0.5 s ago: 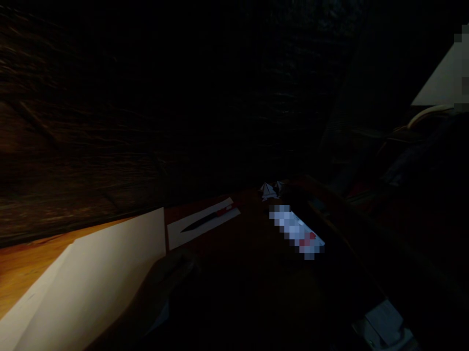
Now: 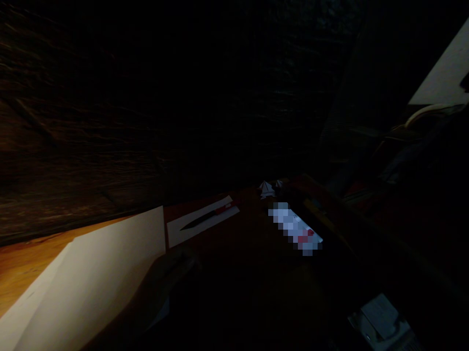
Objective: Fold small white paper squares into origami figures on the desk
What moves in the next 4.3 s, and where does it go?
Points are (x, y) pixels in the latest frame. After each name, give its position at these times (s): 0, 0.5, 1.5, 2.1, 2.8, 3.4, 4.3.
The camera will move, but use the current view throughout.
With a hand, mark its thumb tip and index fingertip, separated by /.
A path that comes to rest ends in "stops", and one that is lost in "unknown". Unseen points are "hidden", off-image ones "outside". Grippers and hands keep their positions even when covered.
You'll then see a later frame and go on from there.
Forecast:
small white origami figure: (280, 185) (281, 177) (230, 267) (226, 267) (228, 271) (231, 270) (223, 256)
left hand: (197, 259)/(196, 268) (199, 257)/(200, 265) (233, 270)/(228, 255) (229, 269)/(225, 252) (233, 277)/(224, 257) (233, 278)/(222, 255) (230, 255)/(227, 249)
right hand: (285, 172)/(286, 170) (282, 175)/(283, 179) (243, 264)/(232, 254) (238, 259)/(235, 256) (234, 259)/(229, 250) (232, 261)/(231, 257) (237, 250)/(236, 247)

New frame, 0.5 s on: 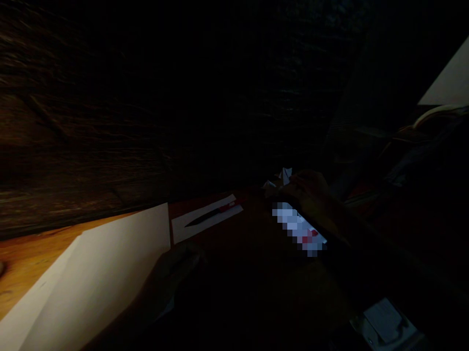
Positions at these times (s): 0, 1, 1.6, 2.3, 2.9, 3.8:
small white origami figure: (285, 176) (233, 264) (228, 264) (231, 269) (234, 267) (226, 253)
left hand: (203, 254)/(204, 262) (236, 268)/(231, 253) (232, 266)/(228, 249) (235, 274)/(227, 254) (236, 275)/(225, 252) (233, 253)/(230, 246)
right hand: (286, 174)/(287, 179) (246, 262)/(235, 251) (241, 257)/(237, 254) (236, 256)/(232, 248) (235, 258)/(233, 255) (240, 248)/(239, 245)

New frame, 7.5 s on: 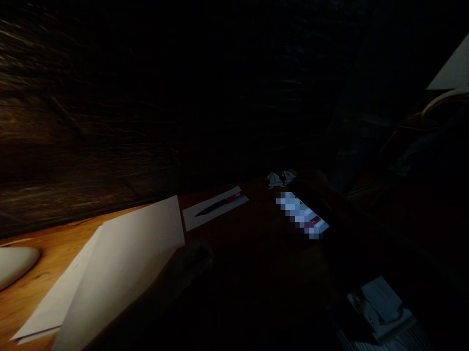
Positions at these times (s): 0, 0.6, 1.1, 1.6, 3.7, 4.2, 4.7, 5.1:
small white origami figure: (288, 177) (293, 172) (275, 178) (241, 198) hidden (287, 179) stops
left hand: (213, 260)/(209, 263) (214, 261)/(208, 264) (224, 244)/(223, 238) (244, 210)/(245, 210) (215, 258)/(215, 267) (204, 251)/(204, 257) (193, 251)/(200, 230) (186, 244)/(194, 231)
right hand: (294, 170)/(296, 167) (294, 167)/(297, 167) (282, 171)/(282, 169) (253, 206)/(253, 208) unknown

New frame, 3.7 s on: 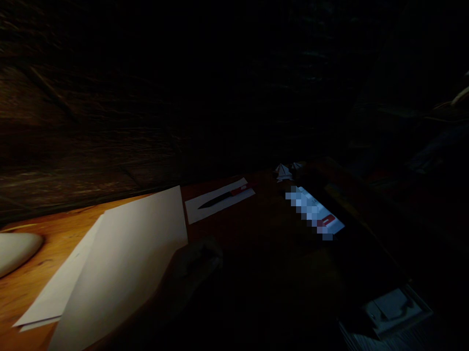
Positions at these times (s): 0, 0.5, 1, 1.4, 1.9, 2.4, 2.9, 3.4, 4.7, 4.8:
white paper sheet: (135, 255) (135, 255) (135, 255) (135, 255) (135, 255) (135, 255) (127, 260) (124, 259) (114, 263) (115, 262)
left hand: (219, 256)/(219, 264) (207, 247)/(207, 253) (196, 244)/(203, 223) (188, 238)/(196, 224) (160, 247)/(163, 223) (158, 266)/(166, 224) (175, 298)/(196, 262) (177, 295)/(188, 260) (167, 279)/(172, 277) (163, 281)/(167, 283)

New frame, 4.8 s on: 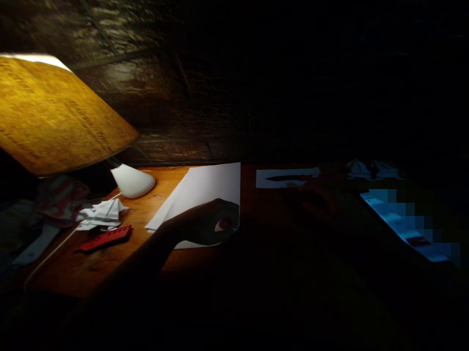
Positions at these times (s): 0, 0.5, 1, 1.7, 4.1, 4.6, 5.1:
white paper sheet: (206, 203) (206, 203) (206, 202) (205, 202) hidden (291, 205) (285, 215)
left hand: (228, 232)/(230, 235) (228, 228)/(226, 233) (220, 225)/(223, 230) (229, 224)/(215, 226) (217, 204)/(221, 193) (242, 197)/(245, 181) (245, 201)/(250, 204)

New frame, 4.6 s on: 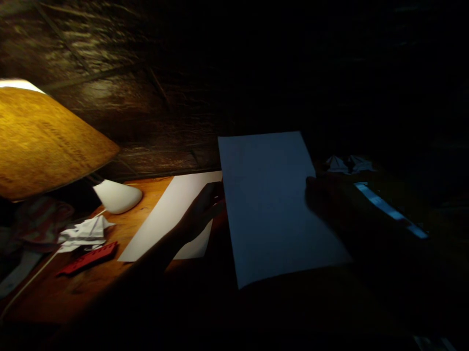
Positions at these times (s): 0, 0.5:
white paper sheet: (273, 205) (264, 216)
left hand: (226, 202)/(229, 187) (229, 206)/(236, 209)
right hand: (303, 178)/(295, 179) (293, 189)/(286, 186)

